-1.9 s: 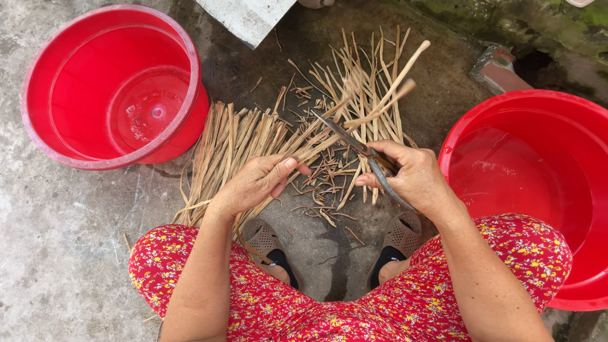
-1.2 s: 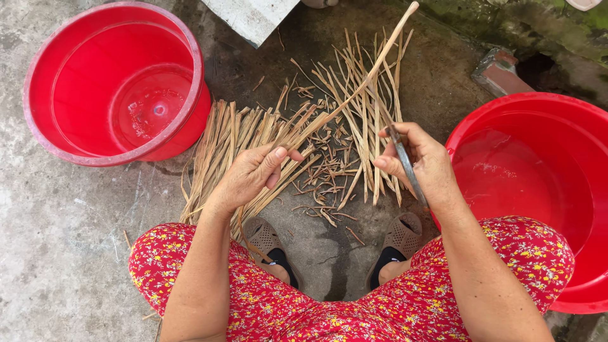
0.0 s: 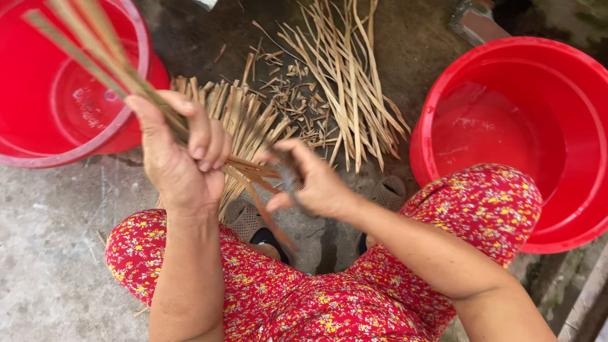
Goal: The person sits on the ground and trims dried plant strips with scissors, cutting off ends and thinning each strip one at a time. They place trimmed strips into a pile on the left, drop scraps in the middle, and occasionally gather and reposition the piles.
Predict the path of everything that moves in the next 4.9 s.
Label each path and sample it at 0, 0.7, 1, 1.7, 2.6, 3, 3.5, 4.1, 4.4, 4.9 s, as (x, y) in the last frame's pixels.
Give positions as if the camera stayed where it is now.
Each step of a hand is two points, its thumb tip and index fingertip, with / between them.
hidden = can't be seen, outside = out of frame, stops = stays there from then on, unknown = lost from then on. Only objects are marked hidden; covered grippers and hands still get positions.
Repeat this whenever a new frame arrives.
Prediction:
metal scissors: (280, 161) (379, 70) (403, 49) (465, 53) (392, 45) (385, 66) (378, 69) (380, 81) (371, 83) (364, 85)
bunch of dried plant strips: (176, 122) (370, 82) (367, 97) hidden hidden hidden hidden hidden hidden hidden
bunch of dried plant strips: hidden (249, 166) (249, 166) (259, 172) (276, 115) (305, 140) (306, 145) (306, 143) (306, 144) (293, 140)
left hand: (122, 110)/(182, 120) (202, 94)/(209, 82) (230, 107)/(228, 102) (268, 159)/(264, 154) (282, 112)/(288, 110) (318, 129)/(319, 123) (327, 134)/(331, 124) (327, 133)/(328, 125) (330, 135)/(329, 118) (296, 123)/(304, 122)
right hand: (267, 205)/(273, 152) (366, 84)/(379, 71) (377, 48)/(394, 42) (437, 79)/(449, 64) (369, 74)/(377, 44) (357, 98)/(367, 66) (352, 110)/(358, 74) (347, 119)/(359, 80) (342, 120)/(356, 82) (339, 121)/(348, 82)

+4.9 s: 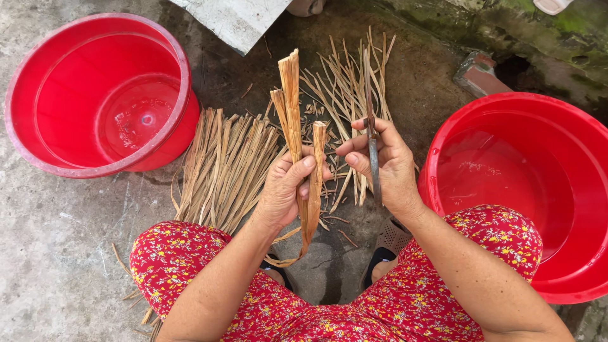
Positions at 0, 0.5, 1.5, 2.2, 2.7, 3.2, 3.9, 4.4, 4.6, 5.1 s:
metal scissors: (371, 128) (370, 134) (331, 158) (337, 151) (365, 129) (402, 117) (365, 135) (364, 132) (351, 143) (327, 160)
bunch of dried plant strips: (304, 171) (313, 178) (297, 170) (300, 171) (322, 179) (332, 177) (322, 176) (318, 178) (301, 169) (296, 173)
left hand: (308, 157)/(316, 156) (334, 169)/(330, 165) (309, 151)/(306, 148) (311, 153)/(309, 149) (336, 172)/(345, 165) (346, 180)/(337, 181) (340, 169)/(340, 157) (340, 172)/(339, 165) (317, 158)/(315, 150) (308, 153)/(305, 151)
right hand: (347, 157)/(356, 125) (342, 158)/(357, 123) (312, 188)/(330, 144) (317, 176)/(324, 149) (341, 151)/(351, 128) (365, 137)/(385, 111) (341, 159)/(357, 122) (340, 159)/(354, 124) (329, 175)/(349, 125) (309, 192)/(328, 148)

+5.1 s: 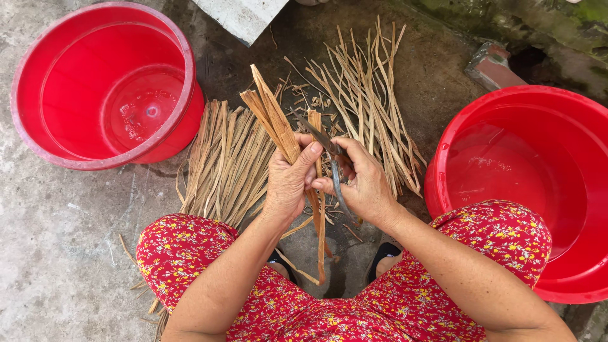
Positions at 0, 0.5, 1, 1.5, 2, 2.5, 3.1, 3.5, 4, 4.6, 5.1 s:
metal scissors: (333, 154) (338, 150) (355, 138) (376, 135) (384, 119) (380, 120) (339, 147) (337, 151) (335, 153) (337, 151) (366, 120)
bunch of dried plant strips: (302, 166) (303, 168) (324, 170) (334, 171) (328, 169) (325, 174) (302, 163) (303, 166) (300, 166) (302, 169) (326, 175)
left hand: (314, 147)/(312, 144) (316, 147)/(313, 141) (338, 162)/(344, 169) (345, 167)/(331, 170) (331, 161)/(337, 159) (335, 168)/(342, 161) (313, 148)/(314, 139) (315, 150)/(316, 145) (311, 150)/(313, 144) (315, 154)/(317, 150) (337, 167)/(346, 166)
right hand: (314, 186)/(334, 142) (321, 177)/(326, 150) (339, 157)/(347, 131) (341, 157)/(366, 127) (355, 145)/(366, 119) (352, 147)/(363, 120) (317, 174)/(342, 133) (316, 171)/(331, 145) (319, 173)/(326, 149) (321, 168)/(329, 152) (343, 146)/(352, 118)

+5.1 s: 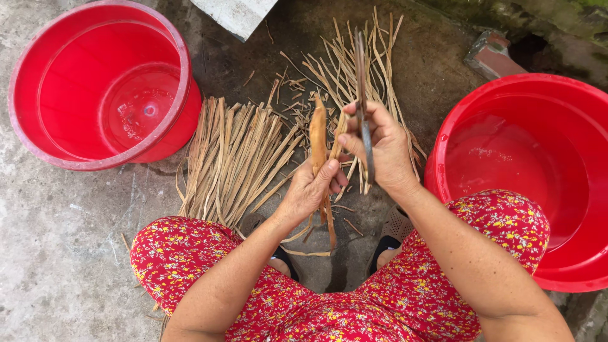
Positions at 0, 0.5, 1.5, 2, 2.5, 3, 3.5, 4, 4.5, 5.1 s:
metal scissors: (362, 112) (432, 87) (366, 117) (317, 182) (346, 156) (345, 149) (339, 154) (367, 138) (371, 132) (382, 117)
bunch of dried plant strips: (323, 169) (227, 116) (354, 141) (258, 130) (248, 125) (279, 137) (286, 145) (288, 141) (288, 146) (265, 158)
left hand: (334, 161)/(344, 160) (241, 109)/(249, 116) (317, 176)/(323, 154) (250, 114)/(260, 98) (245, 117)/(267, 111) (280, 132)/(297, 128) (290, 142)/(304, 139) (292, 141)/(296, 133) (295, 147)/(294, 136) (261, 154)/(284, 162)
right hand: (340, 139)/(348, 111) (397, 98)/(410, 80) (346, 140)/(355, 118) (333, 194)/(318, 174) (340, 181)/(344, 145) (342, 181)/(350, 139) (336, 185)/(345, 146) (351, 165)/(361, 128) (356, 155)/(364, 132) (376, 134)/(365, 120)

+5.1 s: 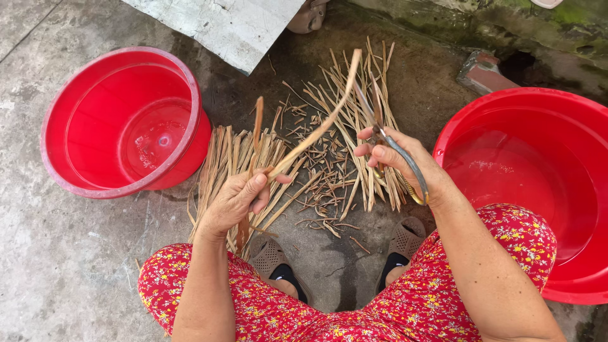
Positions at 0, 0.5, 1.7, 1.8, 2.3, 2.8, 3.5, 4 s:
metal scissors: (380, 132) (383, 135) (511, 105) (525, 107) (533, 119) (519, 129) (481, 118) (434, 117)
bunch of dried plant strips: (266, 178) (258, 167) (332, 167) (336, 148) (360, 146) (360, 146) (360, 146) hidden
single dried plant strip: hidden hidden hidden hidden hidden (275, 214) (274, 213) (339, 184)
left hand: (262, 174)/(286, 181) (253, 163)/(279, 172) (336, 171)/(342, 165) (342, 143)/(344, 140) (359, 177)/(345, 167) (288, 206)/(276, 196) (287, 201)/(281, 205) (335, 192)/(335, 189)
right hand: (374, 149)/(364, 136) (366, 157)/(366, 144) (475, 115)/(487, 104) (488, 120)/(497, 108) (502, 132)/(500, 121) (504, 145)/(503, 139) (456, 138)/(460, 126) (409, 136)/(425, 114)

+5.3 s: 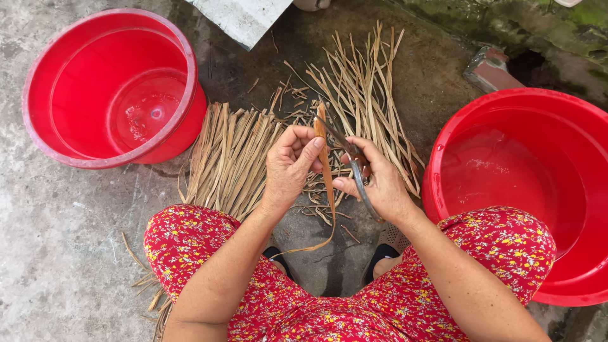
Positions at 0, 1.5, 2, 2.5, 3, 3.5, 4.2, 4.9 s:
metal scissors: (353, 154) (448, 116) (359, 156) (347, 154) (344, 160) (324, 179) (419, 106) (449, 140)
single dried plant strip: (328, 176) (376, 161) (268, 158) (303, 182) (288, 177) (281, 158) hidden hidden
left hand: (318, 142)/(317, 139) (296, 138)/(312, 137) (259, 131)/(274, 132) (307, 176)/(316, 181) (289, 161)/(303, 166) (198, 129)/(204, 110) (270, 158)/(268, 150) (282, 196)/(279, 191)
right hand: (335, 184)/(349, 141) (408, 132)/(417, 116) (347, 184)/(359, 151) (337, 181)/(347, 148) (329, 183)/(333, 161) (316, 198)/(318, 176) (399, 127)/(412, 107) (423, 163)/(434, 138)

